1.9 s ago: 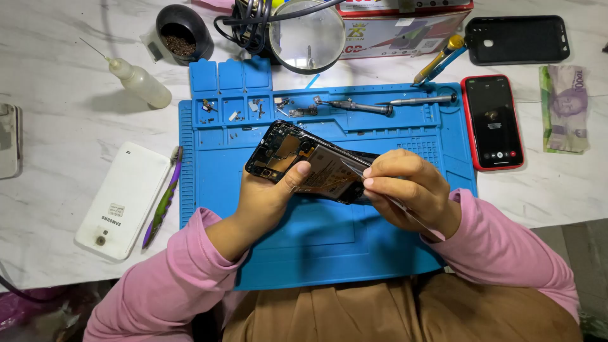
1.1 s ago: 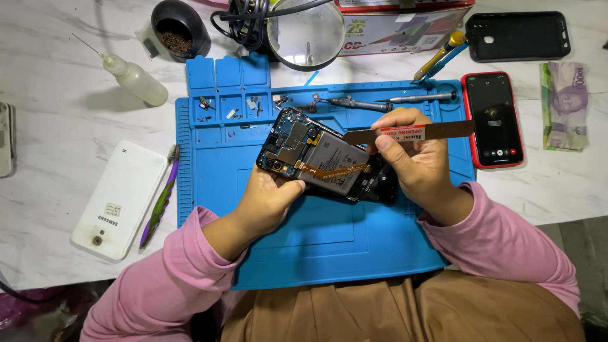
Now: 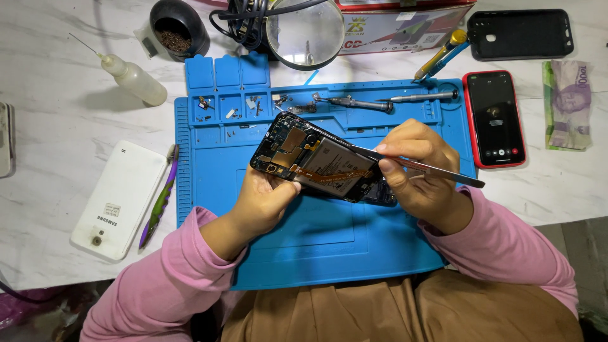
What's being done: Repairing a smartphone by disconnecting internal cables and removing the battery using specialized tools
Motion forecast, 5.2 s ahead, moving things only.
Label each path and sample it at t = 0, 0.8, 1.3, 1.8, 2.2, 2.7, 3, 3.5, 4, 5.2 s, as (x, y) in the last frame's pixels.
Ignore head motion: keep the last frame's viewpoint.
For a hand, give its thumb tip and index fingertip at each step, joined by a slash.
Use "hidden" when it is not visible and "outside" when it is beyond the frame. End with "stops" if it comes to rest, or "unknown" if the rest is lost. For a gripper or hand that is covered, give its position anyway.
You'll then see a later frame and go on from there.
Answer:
opened smartphone with exposed battery: (316, 160) (315, 144) (314, 139) (313, 145) (315, 143) (315, 142) (313, 141) (311, 141) (320, 145) (312, 142)
flat metal opening tool with red label: (418, 166) (409, 153) (403, 182) (421, 188) (417, 188) (436, 175) (436, 176) (437, 183) (396, 139) (396, 143)
left hand: (301, 178)/(307, 165) (296, 161)/(304, 138) (295, 163)/(303, 138) (298, 167)/(306, 142) (298, 168)/(304, 143) (287, 152)/(297, 131) (285, 153)/(294, 133) (282, 155)/(290, 135) (311, 177)/(310, 138) (305, 174)/(299, 137)
right hand: (381, 160)/(380, 153) (377, 145)/(371, 141) (374, 166)/(361, 152) (386, 177)/(370, 165) (384, 170)/(369, 162) (402, 164)/(388, 155) (401, 165)/(386, 158) (399, 171)/(384, 164) (370, 150)/(368, 137) (370, 155)/(373, 145)

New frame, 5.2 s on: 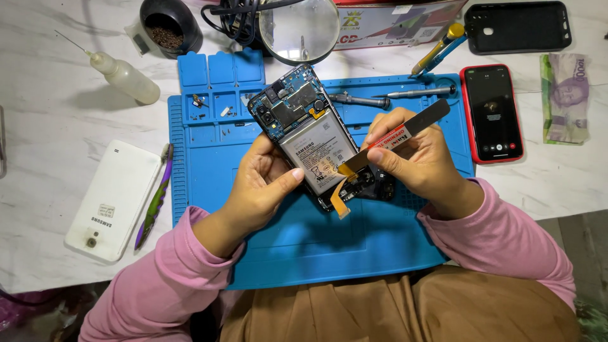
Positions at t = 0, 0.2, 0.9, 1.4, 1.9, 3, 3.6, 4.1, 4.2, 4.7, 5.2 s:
opened smartphone with exposed battery: (309, 139) (310, 140) (310, 137) (312, 138) (309, 138) (310, 154) (312, 153) (311, 182) (310, 177) (309, 178) (309, 182)
flat metal opening tool with red label: (393, 139) (396, 139) (398, 142) (416, 130) (423, 154) (425, 174) (430, 154) (446, 142) (479, 118) (401, 215) (392, 229)
left hand: (302, 171)/(295, 134) (303, 173)/(298, 134) (303, 178)/(301, 139) (304, 180)/(298, 139) (299, 178)/(294, 142) (308, 183)/(312, 161) (307, 186)/(312, 166) (317, 231)/(326, 148) (318, 226)/(321, 140) (320, 221)/(310, 137) (317, 217)/(309, 144)
right hand: (367, 151)/(370, 142) (370, 152)/(372, 146) (371, 157)/(371, 153) (388, 136)/(390, 125) (384, 149)/(396, 145) (376, 162)/(364, 158) (379, 154)/(368, 154) (404, 141)/(399, 139) (441, 109)/(442, 108) (361, 212)/(360, 205) (354, 220)/(351, 216)

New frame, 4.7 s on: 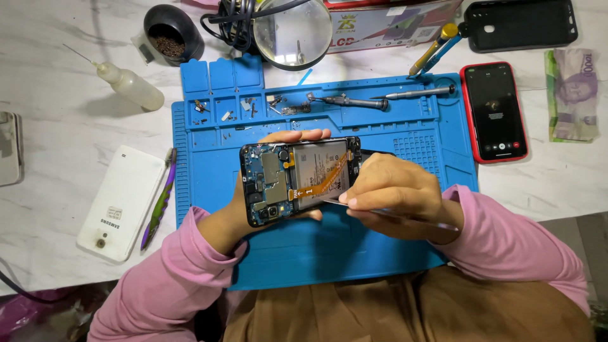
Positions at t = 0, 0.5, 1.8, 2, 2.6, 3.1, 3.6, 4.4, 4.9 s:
opened smartphone with exposed battery: (300, 179) (302, 183) (302, 191) (303, 191) (306, 193) (301, 195) (299, 195) (292, 187) (291, 187)
flat metal opening tool with red label: (391, 215) (382, 229) (376, 252) (378, 247) (378, 251) (361, 268) (354, 266) (397, 206) (403, 211)
left hand: (312, 221)/(300, 138) (310, 218)/(301, 145) (312, 212)/(295, 173) (312, 205)/(299, 170) (320, 208)/(305, 163) (304, 213)/(292, 169) (304, 210)/(289, 170) (325, 222)/(288, 150) (325, 225)/(282, 150)
right hand: (352, 212)/(351, 205) (345, 220)/(341, 216) (342, 230)/(336, 232) (336, 227)/(336, 230) (339, 231)/(333, 235) (340, 249)/(337, 248) (346, 254)/(334, 248) (355, 210)/(352, 206) (355, 214)/(352, 210)

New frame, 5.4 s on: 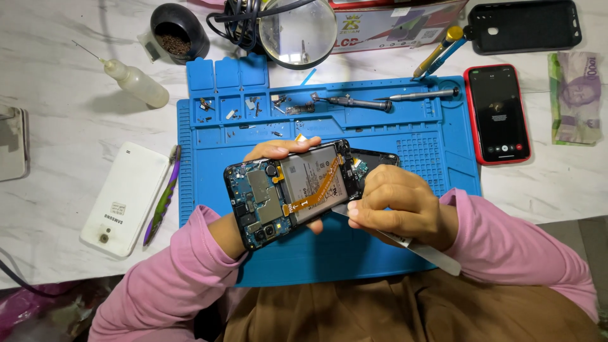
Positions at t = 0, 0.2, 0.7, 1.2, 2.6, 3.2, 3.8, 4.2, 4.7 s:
opened smartphone with exposed battery: (293, 192) (292, 190) (289, 188) (297, 189) (301, 191) (302, 191) (302, 202) (298, 201) (299, 193)
flat metal opening tool with red label: (397, 239) (395, 239) (378, 255) (427, 208) (403, 224) (406, 225) (396, 256) (367, 273) (439, 170)
left hand: (320, 228)/(288, 155) (320, 224)/(287, 154) (322, 223)/(280, 154) (312, 232)/(291, 153) (326, 231)/(297, 151) (329, 229)/(299, 151) (329, 242)/(302, 167) (319, 241)/(291, 165) (314, 231)/(298, 155)
right hand: (347, 217)/(349, 219) (343, 216)/(347, 216) (342, 229)/(344, 227) (375, 208)/(374, 201) (351, 222)/(351, 220) (351, 223)/(352, 221) (346, 233)/(348, 234) (341, 244)/(347, 246) (398, 175)/(395, 177)

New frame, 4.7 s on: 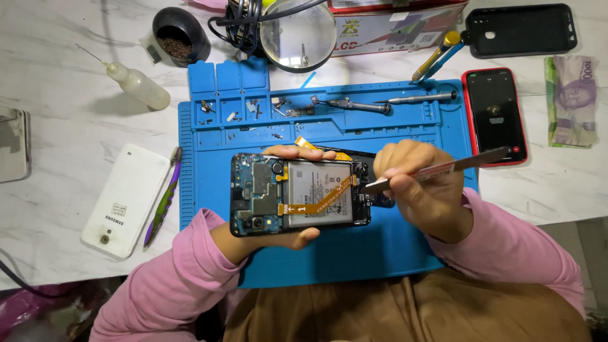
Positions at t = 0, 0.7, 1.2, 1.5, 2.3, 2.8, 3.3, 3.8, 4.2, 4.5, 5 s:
opened smartphone with exposed battery: (299, 194) (297, 189) (297, 176) (288, 135) (297, 155) (293, 152) (286, 148) (276, 141) (277, 143) (279, 145) (290, 147)
flat metal opening tool with red label: (435, 171) (402, 225) (410, 222) (405, 149) (396, 175) (382, 174) (381, 167) (374, 162) (379, 163) (377, 169) (373, 167)
left hand: (314, 231)/(299, 157) (306, 227)/(292, 134) (303, 227)/(290, 119) (248, 130)/(314, 123) (253, 153)/(322, 153) (253, 158)/(315, 156) (245, 154)/(311, 151) (234, 138)/(299, 130) (239, 141)/(301, 133) (242, 141)/(305, 136) (258, 151)/(312, 141)
right hand: (395, 176)/(393, 178) (357, 221)/(357, 221) (363, 218)/(361, 214) (367, 144)/(369, 139) (377, 174)/(373, 167) (362, 174)/(356, 163) (364, 167)/(358, 152) (353, 163)/(347, 148) (362, 165)/(354, 150) (361, 170)/(352, 156) (357, 167)/(350, 155)

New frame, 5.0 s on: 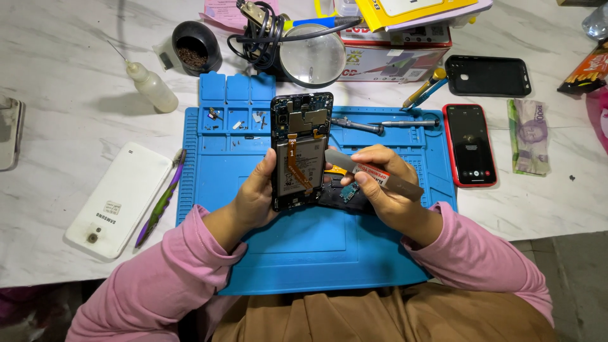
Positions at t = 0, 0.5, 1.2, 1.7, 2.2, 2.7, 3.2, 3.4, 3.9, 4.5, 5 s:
opened smartphone with exposed battery: (300, 151) (309, 155) (309, 161) (322, 163) (327, 172) (325, 169) (335, 196) (336, 192) (325, 213) (324, 191) (297, 164)
flat metal opening tool with red label: (374, 174) (363, 189) (370, 196) (403, 196) (418, 208) (418, 190) (411, 192) (410, 189) (404, 234) (383, 243) (381, 229)
left hand: (271, 153)/(320, 148) (288, 173)/(324, 139) (285, 178)/(328, 143) (302, 183)/(335, 168) (301, 180)/(334, 175) (298, 175)/(330, 171) (328, 209)/(340, 162) (316, 259)/(340, 151) (322, 267)/(348, 184) (340, 229)/(328, 156) (307, 197)/(290, 131)
right hand: (360, 173)/(354, 162) (343, 186)/(343, 170) (350, 193)/(347, 177) (361, 176)/(363, 172) (371, 186)/(372, 186) (371, 182)/(372, 179) (364, 179)/(366, 176) (363, 177)/(367, 174) (362, 207)/(367, 208) (359, 224)/(353, 229) (360, 215)/(359, 223)

